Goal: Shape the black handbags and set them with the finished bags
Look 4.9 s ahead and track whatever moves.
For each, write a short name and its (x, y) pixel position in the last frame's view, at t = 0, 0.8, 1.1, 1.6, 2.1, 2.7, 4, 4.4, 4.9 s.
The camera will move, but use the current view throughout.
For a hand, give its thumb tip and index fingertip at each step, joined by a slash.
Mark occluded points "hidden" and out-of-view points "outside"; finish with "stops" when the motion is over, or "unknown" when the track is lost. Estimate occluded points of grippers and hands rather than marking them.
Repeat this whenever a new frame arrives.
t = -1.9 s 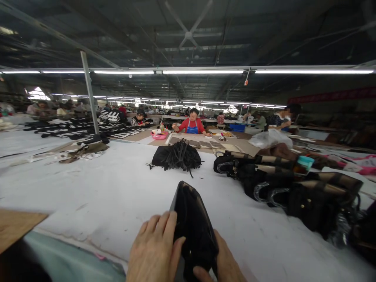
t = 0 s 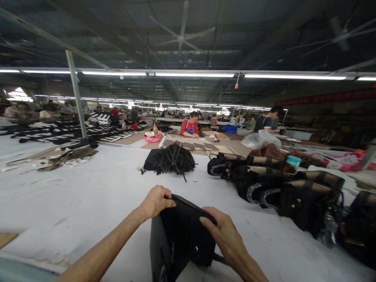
black handbag with tan trim: (182, 232) (179, 232) (180, 231) (178, 232) (178, 237) (178, 242) (185, 241) stops
left hand: (175, 204)/(168, 207) (174, 202)/(169, 207) (173, 200)/(170, 204) (173, 199)/(171, 204) (155, 217)/(166, 195) (152, 216)/(170, 202) (167, 204)/(171, 199) (164, 203)/(169, 202) (168, 223)/(157, 196)
right hand: (205, 218)/(201, 214) (201, 210)/(198, 215) (201, 209)/(199, 215) (188, 200)/(189, 206) (186, 202)/(187, 208) (187, 206)/(189, 214) (185, 206)/(186, 208) (181, 205)/(184, 211) (174, 200)/(176, 203)

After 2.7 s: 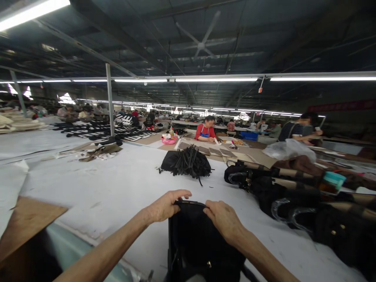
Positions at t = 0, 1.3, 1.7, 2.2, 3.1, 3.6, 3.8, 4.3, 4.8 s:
black handbag with tan trim: (200, 241) (205, 242) (205, 242) (206, 241) (199, 248) (203, 250) (202, 250) (204, 252) (202, 247)
left hand: (176, 212)/(192, 201) (188, 203)/(191, 199) (185, 202)/(191, 202) (191, 221)/(179, 194) (179, 225)/(189, 213) (198, 217)/(204, 216) (205, 216)/(206, 219) (208, 215)/(209, 220) (189, 237)/(190, 225)
right hand: (208, 209)/(209, 217) (206, 208)/(206, 210) (202, 206)/(204, 213) (195, 201)/(196, 205) (224, 225)/(226, 234) (224, 227)/(224, 233) (222, 224)/(224, 233) (219, 221)/(218, 218) (216, 214)/(218, 221)

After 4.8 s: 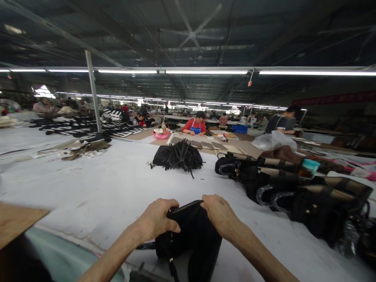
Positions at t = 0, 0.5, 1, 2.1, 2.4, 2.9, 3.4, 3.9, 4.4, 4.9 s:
black handbag with tan trim: (190, 237) (189, 236) (187, 235) (185, 235) (188, 238) (188, 239) (188, 240) (175, 235) (181, 236) (186, 243)
left hand: (177, 228)/(178, 217) (171, 224)/(174, 218) (170, 210)/(174, 215) (164, 208)/(176, 206) (175, 210)/(183, 213) (185, 210)/(186, 217) (186, 211)/(186, 217) (158, 212)/(160, 216) (175, 199)/(175, 202) (174, 198)/(173, 204)
right hand: (204, 204)/(206, 211) (204, 203)/(209, 212) (203, 203)/(211, 211) (200, 208)/(204, 216) (200, 209)/(206, 219) (200, 210)/(207, 221) (194, 208)/(199, 218) (181, 203)/(180, 200) (191, 203)/(192, 211) (209, 231)/(210, 238)

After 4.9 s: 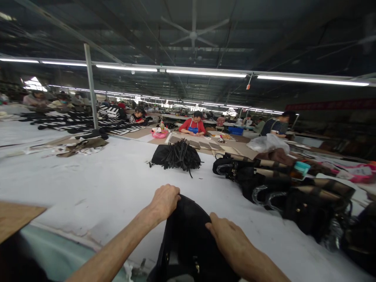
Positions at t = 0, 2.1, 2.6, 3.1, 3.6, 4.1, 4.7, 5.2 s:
black handbag with tan trim: (189, 239) (188, 220) (198, 219) (188, 223) (196, 227) (192, 219) (194, 219) (194, 222)
left hand: (177, 196)/(175, 202) (169, 208)/(170, 208) (187, 231)/(177, 197) (146, 228)/(154, 211) (184, 224)/(194, 201) (194, 196)/(195, 197) (195, 194)/(197, 191) (189, 198)/(192, 197)
right hand: (211, 227)/(212, 234) (208, 237)/(190, 245) (221, 229)/(224, 216) (230, 228)/(226, 232) (221, 230)/(221, 238) (221, 225)/(224, 238) (222, 223)/(227, 236) (222, 213)/(224, 222)

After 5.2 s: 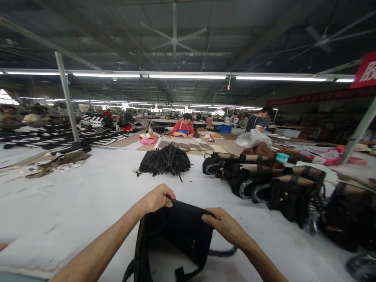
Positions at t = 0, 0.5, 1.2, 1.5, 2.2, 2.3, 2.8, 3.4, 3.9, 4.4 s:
black handbag with tan trim: (176, 231) (176, 231) (173, 233) (171, 234) (167, 237) (170, 236) stops
left hand: (171, 206)/(175, 203) (171, 206)/(175, 205) (171, 206)/(175, 205) (166, 204)/(174, 200) (151, 226)/(156, 189) (146, 228)/(158, 192) (164, 215)/(167, 212) (156, 212)/(160, 211) (157, 210)/(177, 207) (166, 212)/(169, 214)
right hand: (204, 216)/(207, 226) (199, 207)/(207, 219) (187, 206)/(190, 210) (173, 201)/(176, 202) (179, 205)/(179, 208) (184, 206)/(185, 210) (186, 207)/(188, 210) stops

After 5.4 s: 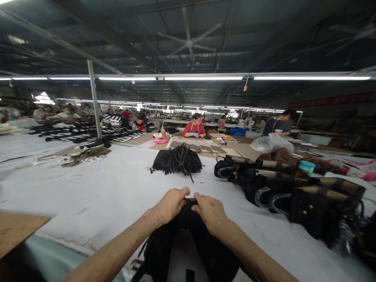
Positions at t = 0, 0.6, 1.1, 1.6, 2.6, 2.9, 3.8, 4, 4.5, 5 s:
black handbag with tan trim: (188, 230) (188, 230) (187, 229) (194, 230) (202, 231) (200, 233) (200, 232) (199, 231) stops
left hand: (181, 202)/(188, 198) (179, 210)/(183, 200) (181, 206)/(178, 211) (179, 206)/(177, 195) (175, 220)/(181, 201) (178, 216)/(185, 208) (184, 205)/(184, 209) (184, 204)/(184, 208) (187, 202)/(187, 203) (186, 199)/(189, 203)
right hand: (196, 206)/(197, 204) (191, 203)/(192, 208) (190, 202)/(193, 208) (191, 203)/(192, 204) (219, 213)/(219, 218) (218, 213)/(219, 219) (207, 200)/(208, 206) (204, 199)/(206, 207) (202, 198)/(205, 206) (200, 196)/(201, 202)

